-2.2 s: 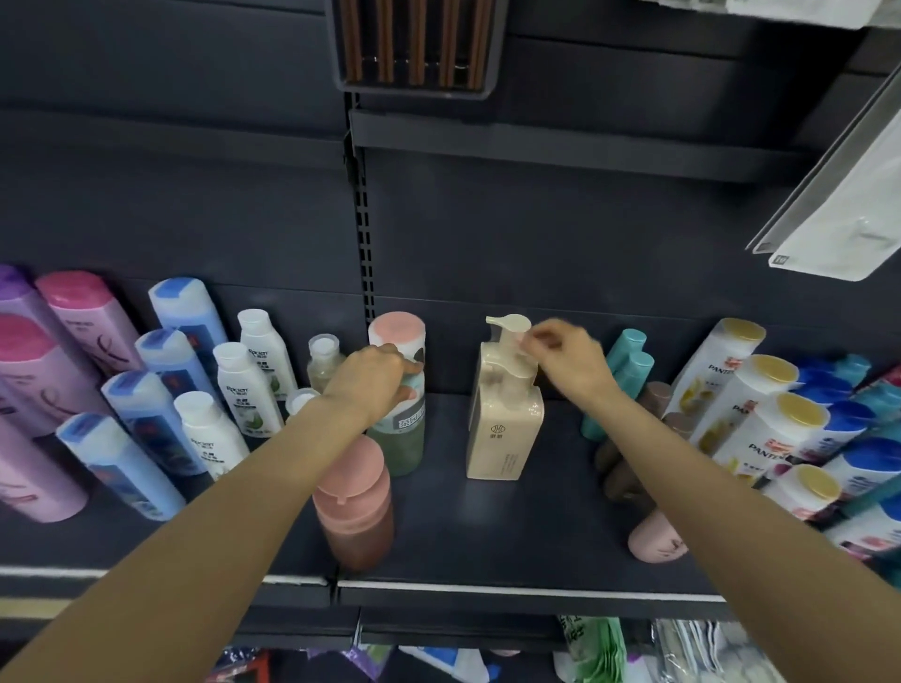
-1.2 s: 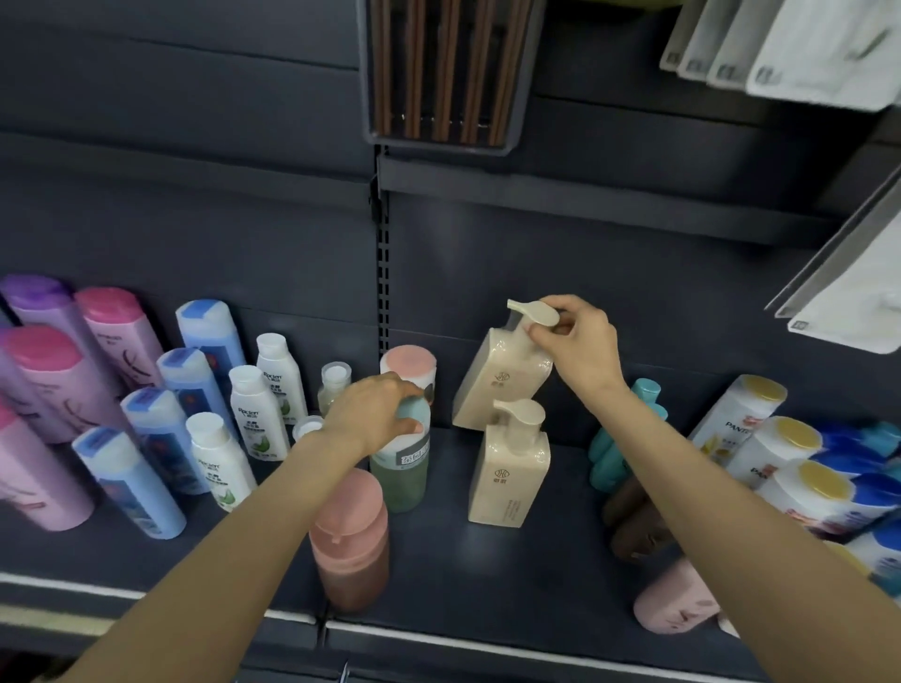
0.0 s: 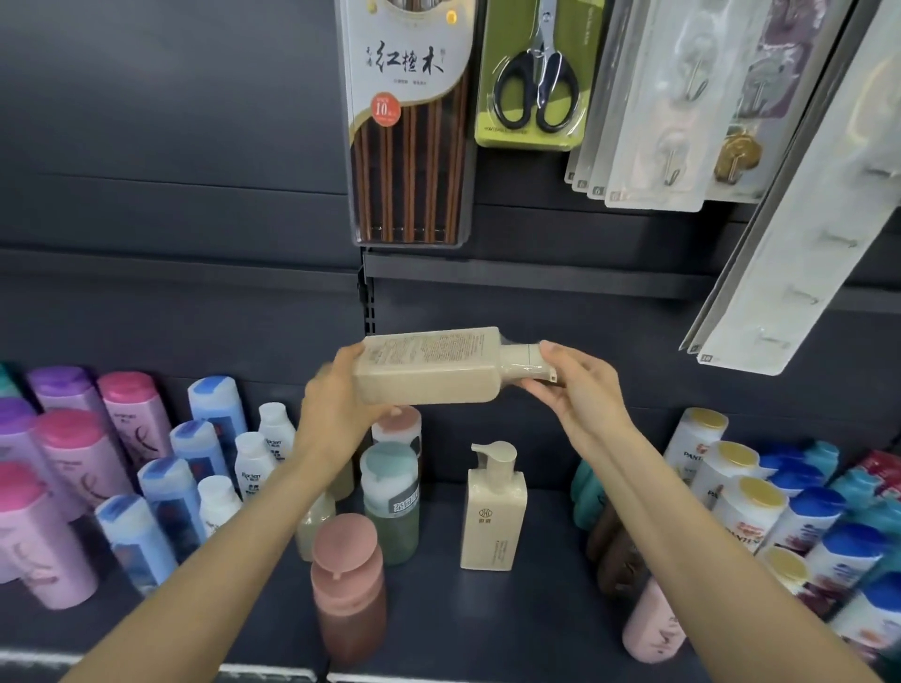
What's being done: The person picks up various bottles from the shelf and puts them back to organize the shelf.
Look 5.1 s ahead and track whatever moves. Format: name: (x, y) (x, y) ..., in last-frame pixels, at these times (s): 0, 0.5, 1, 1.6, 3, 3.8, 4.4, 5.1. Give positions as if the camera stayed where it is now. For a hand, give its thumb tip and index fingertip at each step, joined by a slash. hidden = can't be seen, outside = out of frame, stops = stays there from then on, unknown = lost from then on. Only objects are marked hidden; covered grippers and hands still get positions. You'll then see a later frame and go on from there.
beige square pump bottle: (443, 366) (457, 365) (471, 364) (479, 358) (478, 446) (471, 450) (470, 459) (470, 459)
left hand: (400, 408)/(364, 340) (427, 422)/(392, 355) (436, 410)/(429, 366) (447, 398)/(443, 369) (413, 452)/(407, 417) (369, 452)/(373, 434) (284, 647)/(279, 596) (274, 660)/(263, 635)
right hand: (541, 349)/(529, 352) (547, 321)/(538, 296) (538, 291)/(531, 290) (511, 288)/(527, 285) (474, 416)/(495, 405) (468, 413)/(470, 387) (327, 627)/(361, 546) (315, 612)/(368, 542)

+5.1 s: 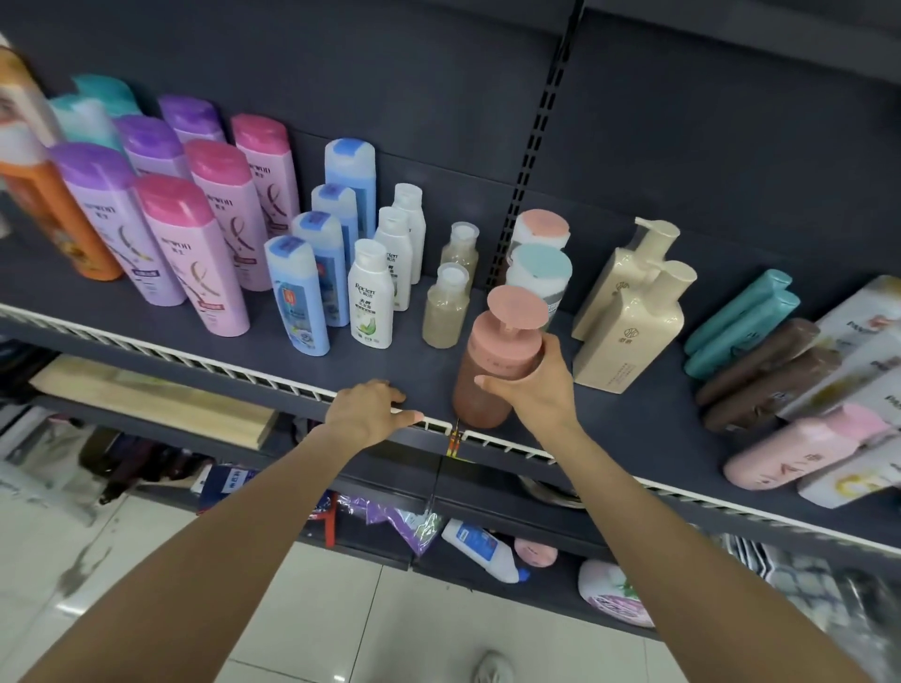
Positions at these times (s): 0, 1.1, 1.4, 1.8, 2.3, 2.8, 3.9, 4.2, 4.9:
pink pump bottle: (500, 360) (495, 334) (444, 328) (216, 336) outside outside outside outside outside
left hand: (421, 411)/(402, 392) (499, 303)/(468, 257) (445, 306)/(416, 256) (187, 338)/(170, 300) outside outside outside outside outside
right hand: (475, 377)/(522, 331) (467, 359)/(510, 288) (423, 355)/(451, 280) (197, 360)/(231, 285) outside outside outside outside outside

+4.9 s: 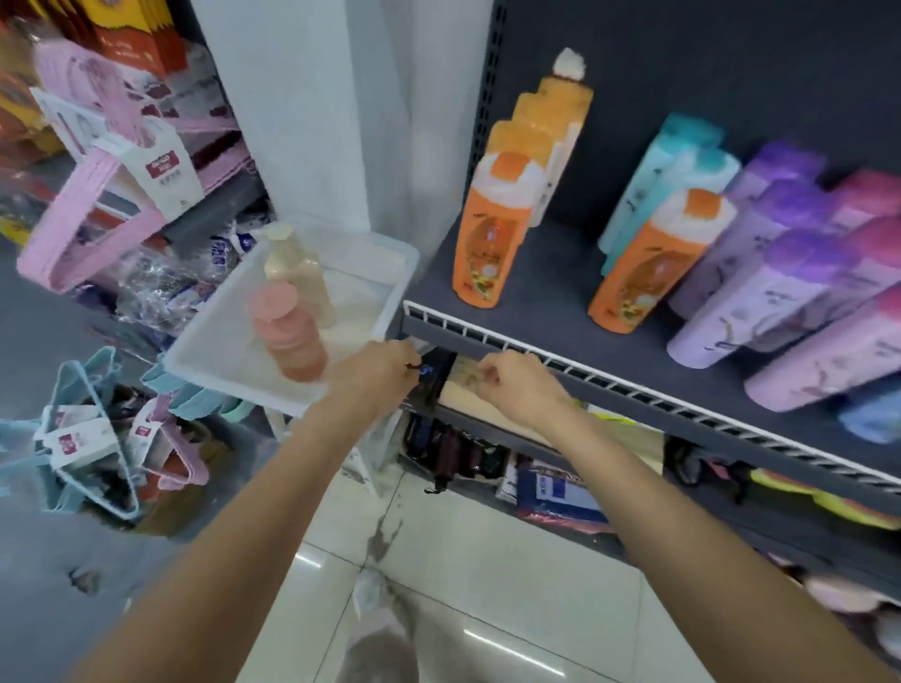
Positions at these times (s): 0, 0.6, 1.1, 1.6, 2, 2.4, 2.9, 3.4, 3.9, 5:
left hand: (412, 362)/(414, 356) outside outside outside outside outside outside outside outside outside
right hand: (478, 379)/(480, 375) outside outside outside outside outside outside outside outside outside

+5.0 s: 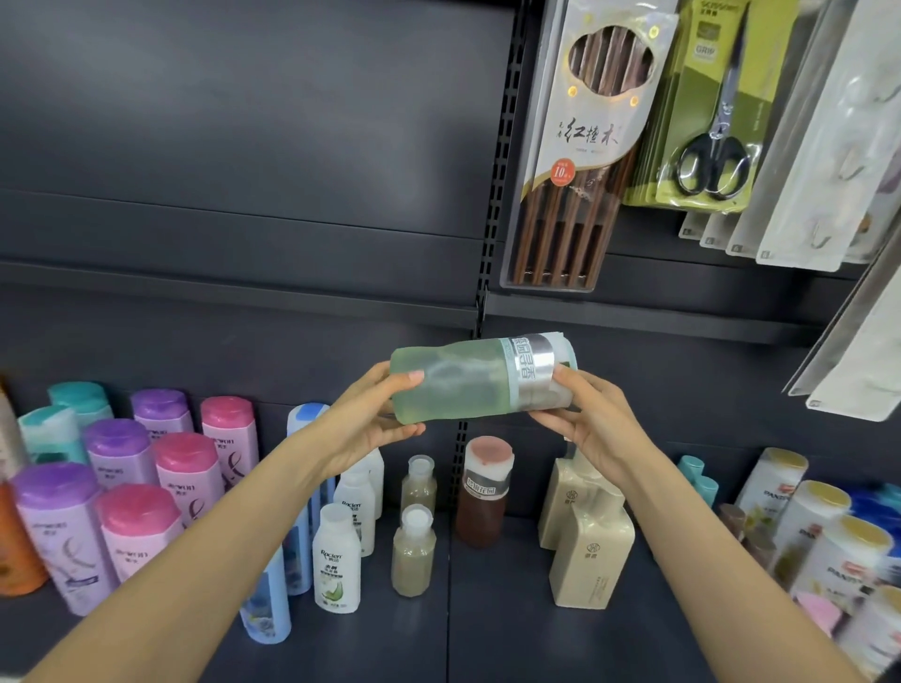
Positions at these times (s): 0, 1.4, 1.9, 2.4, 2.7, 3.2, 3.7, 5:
green bottle with mint cap: (481, 377) (490, 424) (484, 475) (493, 532) (489, 546) stops
amber bottle with pink and white cap: (484, 491) (484, 491) (484, 491) (484, 491) (484, 491) (484, 491) (479, 451) (531, 347)
left hand: (421, 369)/(427, 369) (470, 499)/(450, 419) (470, 551)/(458, 477) (426, 524)/(424, 519) (426, 525)/(429, 510) (426, 525)/(429, 508) (426, 521)/(429, 504) (499, 413)/(477, 373)
right hand: (549, 368)/(533, 371) (525, 387)/(525, 360) (488, 440)/(496, 398) (491, 517)/(485, 465) (490, 531)/(482, 480) (489, 500)/(483, 462) (471, 475)/(495, 437) (506, 374)/(506, 350)

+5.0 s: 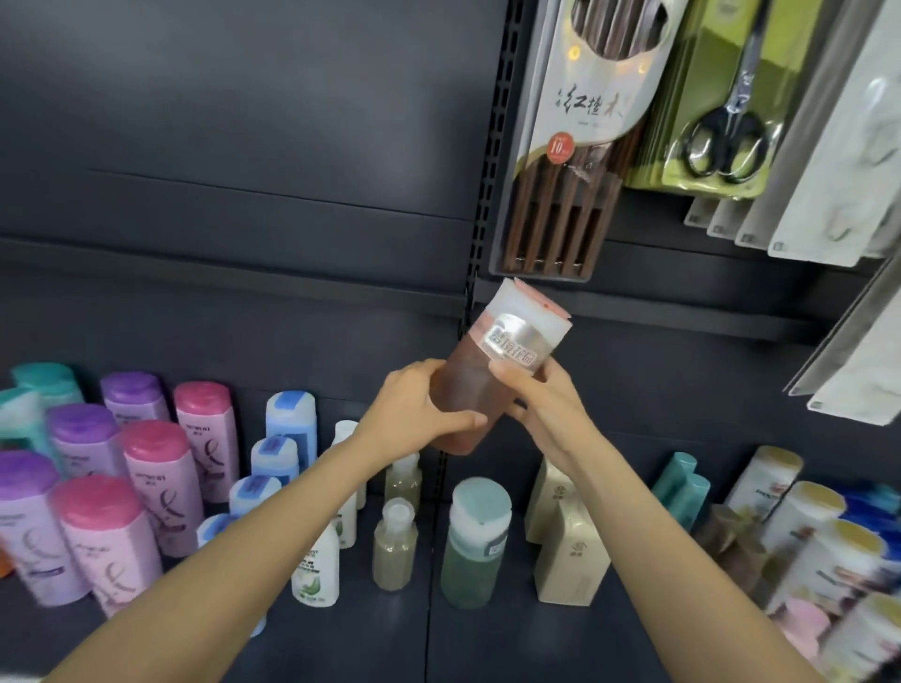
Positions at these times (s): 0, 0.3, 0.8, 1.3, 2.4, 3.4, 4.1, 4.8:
amber bottle with pink and white cap: (497, 366) (498, 366) (473, 360) (458, 363) (446, 366) (438, 357) (458, 388) (467, 418)
left hand: (483, 412)/(462, 367) (469, 388)/(448, 360) (400, 356)/(420, 386) (383, 342)/(398, 360) (389, 419)/(378, 331) (402, 410)/(382, 340) (440, 469)/(424, 391) (400, 469)/(403, 448)
right hand: (491, 371)/(492, 344) (496, 341)/(497, 337) (510, 339)/(499, 330) (504, 337)/(508, 358) (513, 335)/(502, 349) (522, 320)/(505, 314) (476, 355)/(488, 322) (463, 403)/(473, 362)

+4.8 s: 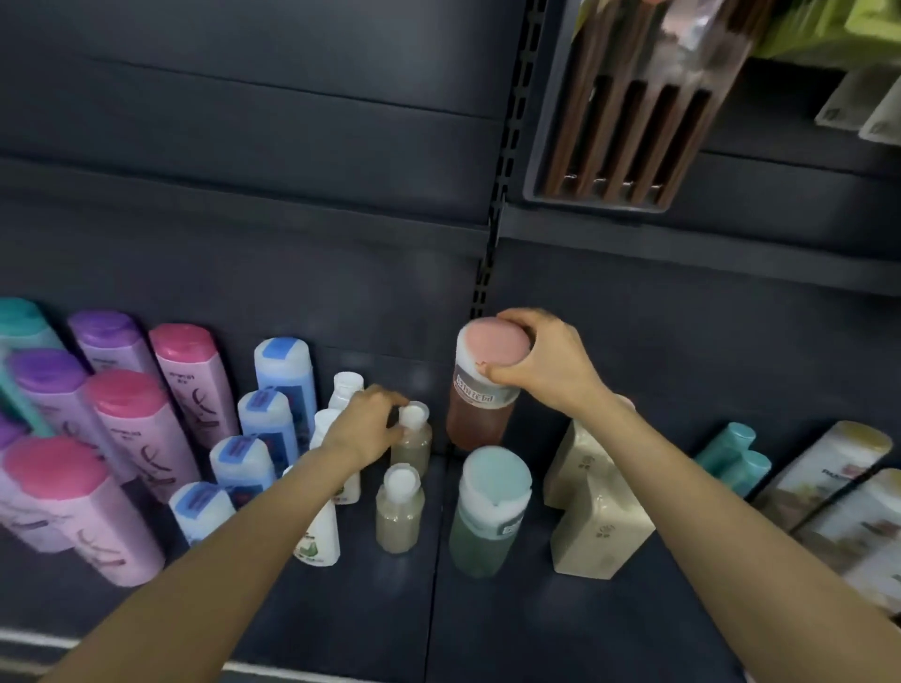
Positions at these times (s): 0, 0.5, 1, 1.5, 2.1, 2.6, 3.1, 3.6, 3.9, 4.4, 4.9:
amber bottle with pink and white cap: (484, 384) (480, 426) (477, 427) (478, 428) (474, 428) (456, 466) stops
small clear bottle of yellowish liquid: (411, 438) (411, 438) (411, 438) (416, 440) (406, 403) (354, 388) (395, 408) (430, 404) (436, 413) (442, 416) (424, 407)
left hand: (406, 430)/(410, 406) (397, 431)/(422, 413) (401, 427)/(421, 411) (421, 432)/(417, 399) (401, 396)/(393, 364) (305, 373)/(284, 332) (323, 394)/(318, 359) (362, 396)/(370, 391) (381, 420)/(375, 377) (390, 406)/(383, 373) (365, 372)/(363, 387)
right hand: (480, 365)/(495, 312) (477, 429)/(487, 387) (483, 433)/(484, 380) (480, 426)/(478, 385) (475, 426)/(479, 393) (418, 405)/(398, 418) (447, 417)/(436, 413) (472, 417)/(478, 382) (479, 461)/(493, 385) (503, 398)/(475, 422) (477, 422)/(463, 405)

